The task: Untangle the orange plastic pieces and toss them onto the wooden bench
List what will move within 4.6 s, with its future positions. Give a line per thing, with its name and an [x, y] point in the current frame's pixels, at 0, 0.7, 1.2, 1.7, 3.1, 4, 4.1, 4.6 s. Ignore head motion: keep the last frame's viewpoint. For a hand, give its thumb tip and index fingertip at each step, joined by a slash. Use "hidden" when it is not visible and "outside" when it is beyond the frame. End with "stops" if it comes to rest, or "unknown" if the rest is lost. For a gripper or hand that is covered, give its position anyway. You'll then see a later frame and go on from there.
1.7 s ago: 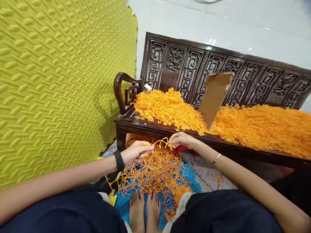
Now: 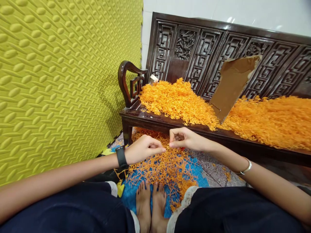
thin orange plastic stem: [165, 149] [151, 136] [152, 127] [156, 127] hidden hidden hidden hidden
left hand: [167, 150]/[159, 159] [152, 138]/[148, 146] [147, 127]/[148, 133] [157, 124]/[160, 127] [180, 162]/[178, 159] [192, 169]/[187, 164] [192, 169]/[187, 164] [194, 170]/[190, 167]
right hand: [168, 148]/[173, 145] [190, 120]/[196, 121] [202, 84]/[194, 89] [179, 131]/[169, 127] outside outside unknown

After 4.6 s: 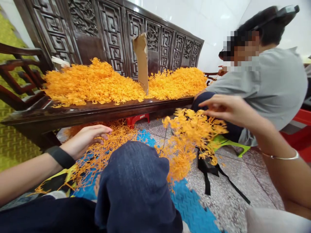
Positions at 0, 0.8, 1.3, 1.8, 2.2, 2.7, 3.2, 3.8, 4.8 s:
tangled orange plastic leafy sprig: [193, 131] [211, 101] [206, 104] [201, 108] [196, 110] [166, 113] [162, 151] [161, 117] [162, 129]
left hand: [111, 131]/[111, 132] [119, 129]/[117, 132] [126, 127]/[126, 129] [127, 126]/[126, 130] [132, 125]/[131, 125] [160, 127]/[155, 95] [147, 126]/[145, 127] [168, 131]/[160, 120] [149, 106]/[144, 117]
right hand: [208, 110]/[204, 102] [217, 69]/[218, 67] unknown

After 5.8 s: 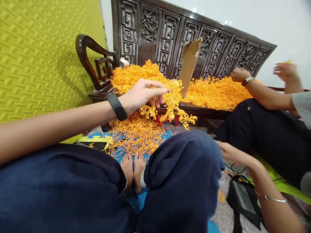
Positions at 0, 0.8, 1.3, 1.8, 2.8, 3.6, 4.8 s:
tangled orange plastic leafy sprig: [170, 105] [135, 106] [135, 120] [131, 110] [115, 118] [125, 127] [111, 130]
left hand: [169, 92]/[170, 98] [133, 100]/[133, 99] [137, 112]/[133, 118] [131, 101]/[126, 111] [114, 107]/[114, 116] [127, 119]/[123, 129] [117, 121]/[109, 131]
right hand: [207, 147]/[201, 141] [135, 99]/[131, 94] [139, 106]/[137, 109] [144, 89]/[145, 91] [147, 79]/[146, 80] [138, 118]/[143, 119] [146, 93]/[147, 93]

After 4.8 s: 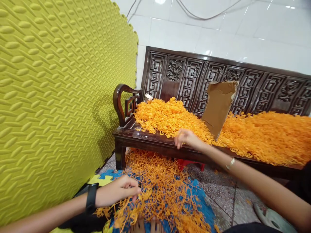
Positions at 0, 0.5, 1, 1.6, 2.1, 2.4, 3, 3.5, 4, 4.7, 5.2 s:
tangled orange plastic leafy sprig: [136, 207] [139, 207] [147, 180] [167, 187] [158, 209] [163, 190] [165, 198] outside [156, 219] [180, 225] [164, 232]
left hand: [146, 191]/[133, 205] [150, 192]/[137, 205] [150, 167]/[146, 175] [173, 179]/[164, 170] [175, 170]/[167, 181] [175, 164]/[164, 174] [175, 183]/[162, 193] [167, 228]/[149, 227] [170, 216]/[156, 220] [198, 206]/[179, 211] [179, 189]/[166, 199]
right hand: [177, 139]/[177, 138] [179, 115]/[180, 118] [172, 117]/[172, 116] [161, 167]/[161, 161] [170, 166]/[173, 168] [175, 156]/[177, 160] [170, 176]/[172, 177] [162, 226]/[169, 219] [173, 222]/[181, 220] [188, 201]/[196, 204] [177, 183]/[187, 191]

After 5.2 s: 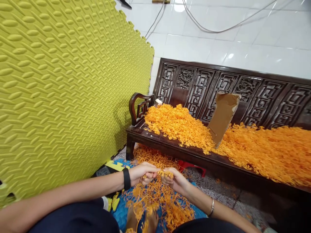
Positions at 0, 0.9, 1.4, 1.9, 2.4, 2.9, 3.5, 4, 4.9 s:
tangled orange plastic leafy sprig: [150, 193] [144, 184] [143, 182] [153, 186] [150, 186] [146, 184] [140, 188] [146, 181] [154, 195]
left hand: [162, 170]/[154, 176] [143, 180]/[133, 186] [150, 172]/[145, 181] [163, 173]/[160, 177] [161, 172]/[155, 181] [156, 169]/[150, 178] [153, 174]/[147, 184] [156, 170]/[153, 175] [172, 182]/[164, 187]
right hand: [165, 169]/[172, 177] [159, 176]/[165, 179] [178, 127]/[177, 125] [165, 156]/[158, 160] [162, 168]/[165, 173] [163, 162]/[165, 169] [177, 118]/[177, 117] [161, 161]/[155, 171] [173, 180]/[170, 187]

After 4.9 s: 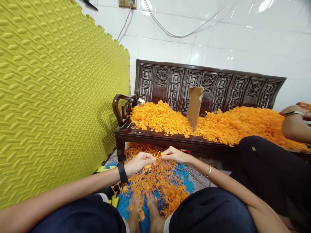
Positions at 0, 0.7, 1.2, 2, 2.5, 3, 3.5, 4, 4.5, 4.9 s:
tangled orange plastic leafy sprig: [148, 173] [142, 191] [136, 178] [123, 179] [123, 161] [114, 161] [118, 168] [129, 177] [132, 180] [129, 175]
left hand: [160, 158]/[155, 166] [162, 168]/[153, 175] [146, 161]/[143, 168] [137, 149]/[135, 154] [137, 131]/[136, 136] [126, 139]/[125, 144] [129, 155]/[129, 158] [131, 168]/[133, 173] [142, 173]/[144, 178] [137, 168]/[137, 173]
right hand: [161, 158]/[160, 165] [162, 166]/[167, 178] [154, 151]/[160, 153] [159, 144]/[158, 142] unknown

